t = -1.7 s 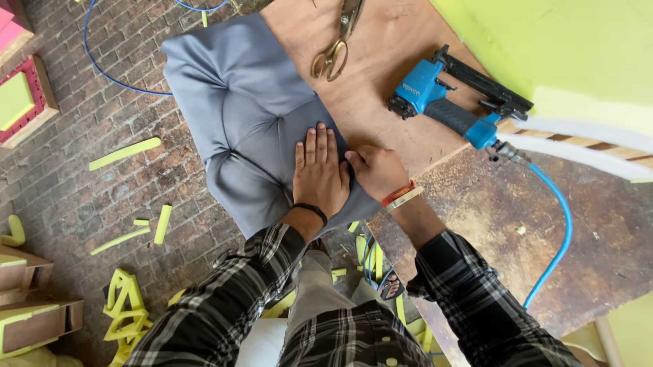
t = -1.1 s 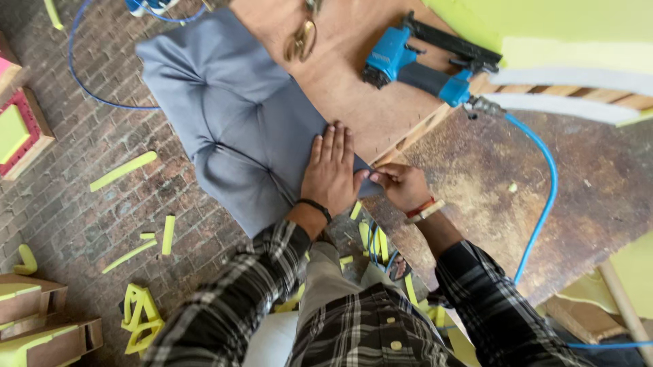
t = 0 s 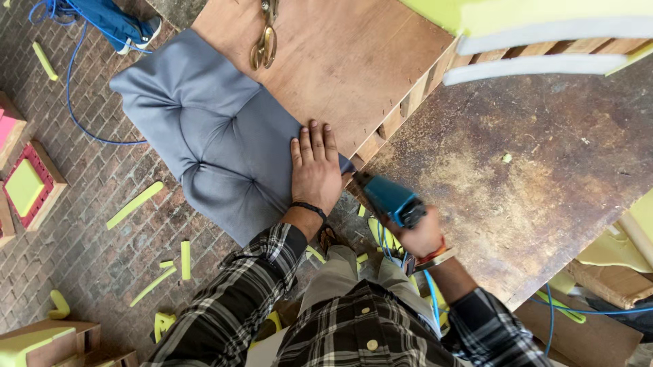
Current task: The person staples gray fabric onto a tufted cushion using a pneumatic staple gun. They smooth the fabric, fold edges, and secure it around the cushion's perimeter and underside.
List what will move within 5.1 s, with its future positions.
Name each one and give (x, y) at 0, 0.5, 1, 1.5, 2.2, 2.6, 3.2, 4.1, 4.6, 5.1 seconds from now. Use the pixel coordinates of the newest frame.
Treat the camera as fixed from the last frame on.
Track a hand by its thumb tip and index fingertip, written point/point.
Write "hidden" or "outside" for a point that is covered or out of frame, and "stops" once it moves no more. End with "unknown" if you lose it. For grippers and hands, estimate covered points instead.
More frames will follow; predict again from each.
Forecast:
blue pneumatic staple gun: (393, 202) (380, 198) (362, 212) (340, 238) (299, 81) (249, 77) (279, 94) (325, 138) (339, 129) (324, 143)
gray tufted cushion fabric: (221, 133) (226, 138) (224, 140) (220, 141) (208, 138) (211, 130) (213, 132) (210, 136) (211, 136) (222, 147)
left hand: (346, 173)/(324, 126) (334, 184)/(330, 137) (329, 188)/(327, 151) (316, 175)/(320, 145) (303, 158)/(284, 123) (304, 150)/(286, 118) (306, 151)/(288, 121) (317, 168)/(317, 158) (314, 167)/(317, 148) (223, 149)/(224, 111)
right hand: (384, 222)/(386, 204) (374, 215)/(379, 203) (364, 234)/(371, 224) (345, 257)/(347, 238) (318, 92)/(320, 75) (267, 68)/(271, 55) (295, 83)/(303, 72) (340, 121)/(349, 116) (355, 133)/(362, 128) (292, 166)/(306, 119)

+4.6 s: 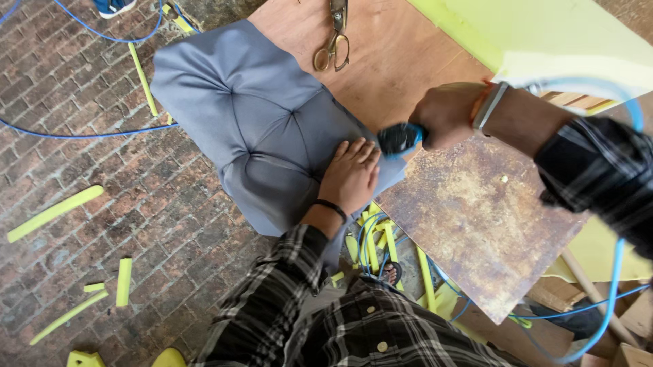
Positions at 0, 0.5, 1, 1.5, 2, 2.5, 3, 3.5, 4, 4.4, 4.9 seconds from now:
blue pneumatic staple gun: (404, 138) (390, 144) (332, 163) (326, 212) (335, 209) stops
gray tufted cushion fabric: (273, 131) (285, 142) (290, 157) (308, 217) (289, 234) (276, 232) (280, 248) (276, 249) (274, 247) (276, 244) (270, 239)
left hand: (378, 168)/(375, 153) (288, 144)/(290, 108) (235, 80)/(236, 51) (252, 154)/(274, 166) (238, 156)/(239, 176) (246, 149)/(241, 154) (263, 234)/(263, 239) (255, 228)/(255, 233) (255, 231)/(253, 233) (251, 226)/(257, 239) (208, 187)/(226, 218)
right hand: (431, 140)/(436, 137) (375, 163)/(387, 125) (299, 175)/(335, 144) (291, 213)/(330, 203) (260, 198)/(267, 199) (219, 216)/(229, 208) (237, 215)/(242, 220) (223, 220)/(219, 210) (215, 222)/(210, 207) (217, 214)/(210, 196) (189, 253)/(201, 233)

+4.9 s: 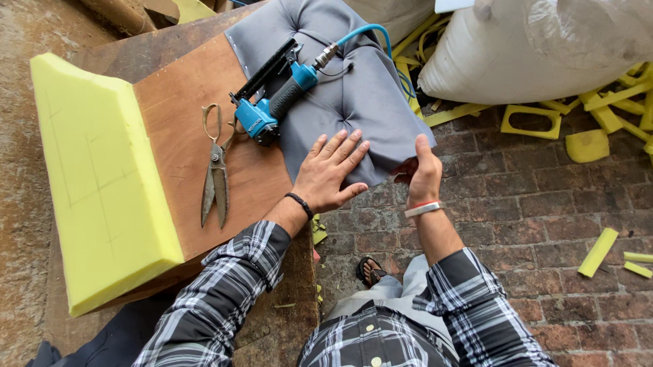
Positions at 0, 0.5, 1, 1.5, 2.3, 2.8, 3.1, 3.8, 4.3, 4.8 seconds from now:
blue pneumatic staple gun: (272, 94) (272, 94) (272, 94) (272, 94) (274, 90) (422, 211) (374, 226) (371, 220) (377, 225) (411, 218)
gray tufted cushion fabric: (335, 94) (333, 97) (331, 99) (331, 92) (313, 79) (327, 91) (330, 105) (333, 107) (330, 104) (331, 97)
left hand: (366, 185)/(365, 142) (368, 163)/(371, 157) (370, 155)/(368, 116) (373, 176)/(365, 125) (374, 166)/(365, 121) (362, 158)/(365, 121) (353, 158)/(361, 126) (354, 157)/(360, 126) (353, 157)/(361, 124) (343, 172)/(340, 136)
right hand: (425, 142)/(405, 157) (398, 160)/(380, 169) (376, 179)/(374, 192) (369, 174)/(365, 185) (274, 101)/(253, 76) (426, 198)/(409, 197) (386, 215)/(386, 224) (378, 207)/(377, 213) (387, 212)/(391, 228) (421, 201)/(403, 204)

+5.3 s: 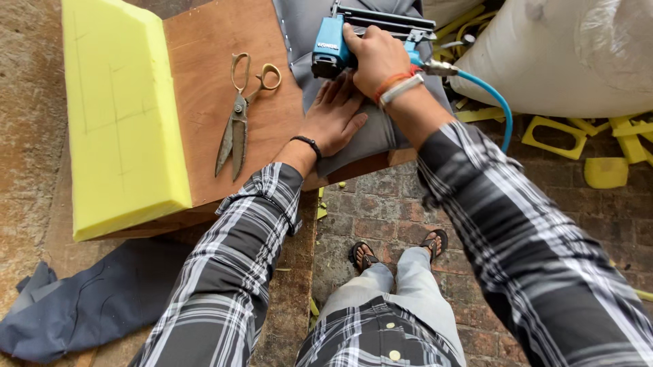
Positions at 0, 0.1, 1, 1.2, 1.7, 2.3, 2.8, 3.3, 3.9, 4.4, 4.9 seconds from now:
blue pneumatic staple gun: (369, 43) (361, 48) (364, 45) (364, 45) (362, 40) (382, 231) (349, 206) (340, 208) (421, 205) (432, 14) outside
gray tufted cushion fabric: (367, 76) (367, 81) (371, 84) (369, 79) (360, 76) (369, 75) (370, 87) (373, 87) (360, 60) (350, 42) (338, 36)
left hand: (364, 116)/(363, 85) (366, 115)/(364, 85) (352, 162)/(361, 120) (343, 164)/(350, 121) (332, 150)/(350, 120) (336, 154)/(359, 129) (330, 156)/(354, 129) (329, 157)/(355, 128) (355, 155)/(352, 123) (401, 88)/(357, 62) (336, 39)/(284, 55)
right hand: (353, 71)/(342, 25) (348, 60)/(342, 31) (326, 175)/(327, 177) (323, 164)/(321, 164) (361, 92)/(368, 18) (373, 237)/(380, 231) (359, 193)/(364, 215) (348, 193)/(355, 216) (419, 207)/(424, 215) (449, 46)/(434, 18) outside/(261, 7)

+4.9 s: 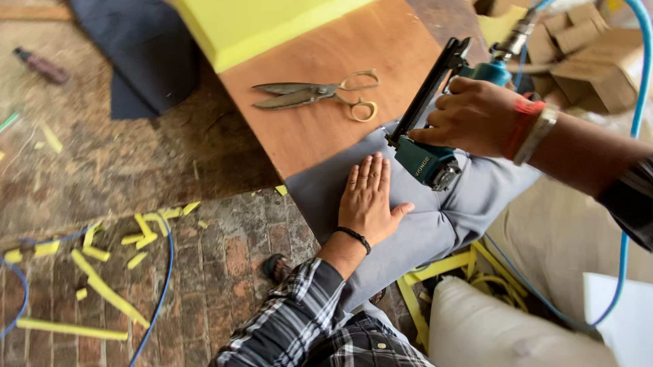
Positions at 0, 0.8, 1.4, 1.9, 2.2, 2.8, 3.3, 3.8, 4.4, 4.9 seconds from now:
blue pneumatic staple gun: (441, 122) (376, 102) (347, 110) (339, 109) (340, 106) (313, 123) (284, 126) (333, 127) (423, 136) (315, 117)
gray tufted cushion fabric: (408, 209) (403, 178) (402, 167) (395, 171) (394, 173) (389, 169) (385, 172) (400, 175) (410, 191) (429, 214)
left hand: (411, 204)/(383, 157) (390, 157)/(361, 136) (356, 163)/(327, 147) (358, 160)/(327, 145) (344, 172)/(312, 154) (336, 171)/(305, 160) (335, 167)/(323, 176) (339, 179)/(309, 159) (351, 209)/(330, 173) (353, 240)/(325, 199)
right hand: (446, 132)/(409, 131) (384, 103)/(384, 102) (355, 109)/(358, 108) (349, 110)/(352, 109) (347, 110)/(347, 110) (323, 123)/(325, 122) (291, 126)/(287, 131) (342, 123)/(302, 122) (408, 175)/(409, 140) (402, 276)/(415, 239)

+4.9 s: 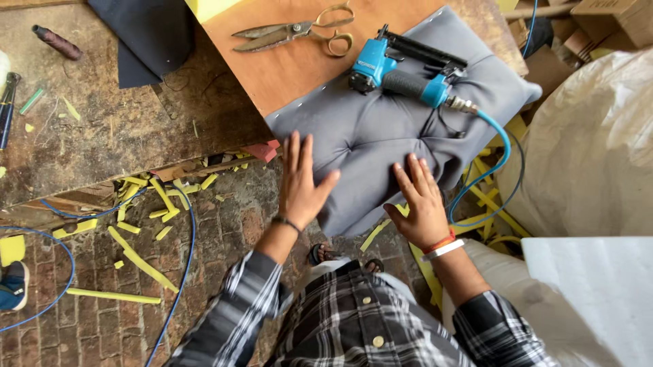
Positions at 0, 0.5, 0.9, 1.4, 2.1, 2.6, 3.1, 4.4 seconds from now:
blue pneumatic staple gun: (406, 73) (406, 73) (406, 73) (406, 73) (406, 73) (406, 73) (406, 73) (395, 112)
gray tufted cushion fabric: (400, 127) (395, 126) (333, 143) (279, 145) (291, 126) (287, 108) stops
plywood furniture frame with yellow foam: (316, 36) (320, 19) (289, 6) (261, 12) (279, 22) stops
left hand: (338, 174)/(307, 134) (352, 215)/(322, 191) (270, 203)/(250, 178) (198, 215)/(198, 221) (322, 146)/(320, 122) (370, 104)/(359, 71) (377, 124)/(356, 92) (373, 137)/(353, 92)
right hand: (389, 209)/(397, 166) (411, 182)/(451, 150) (347, 211)/(376, 159) (345, 176)/(364, 150) (417, 88)/(421, 79) (384, 106)/(364, 121) (371, 109)/(363, 120) (404, 130)/(391, 113)

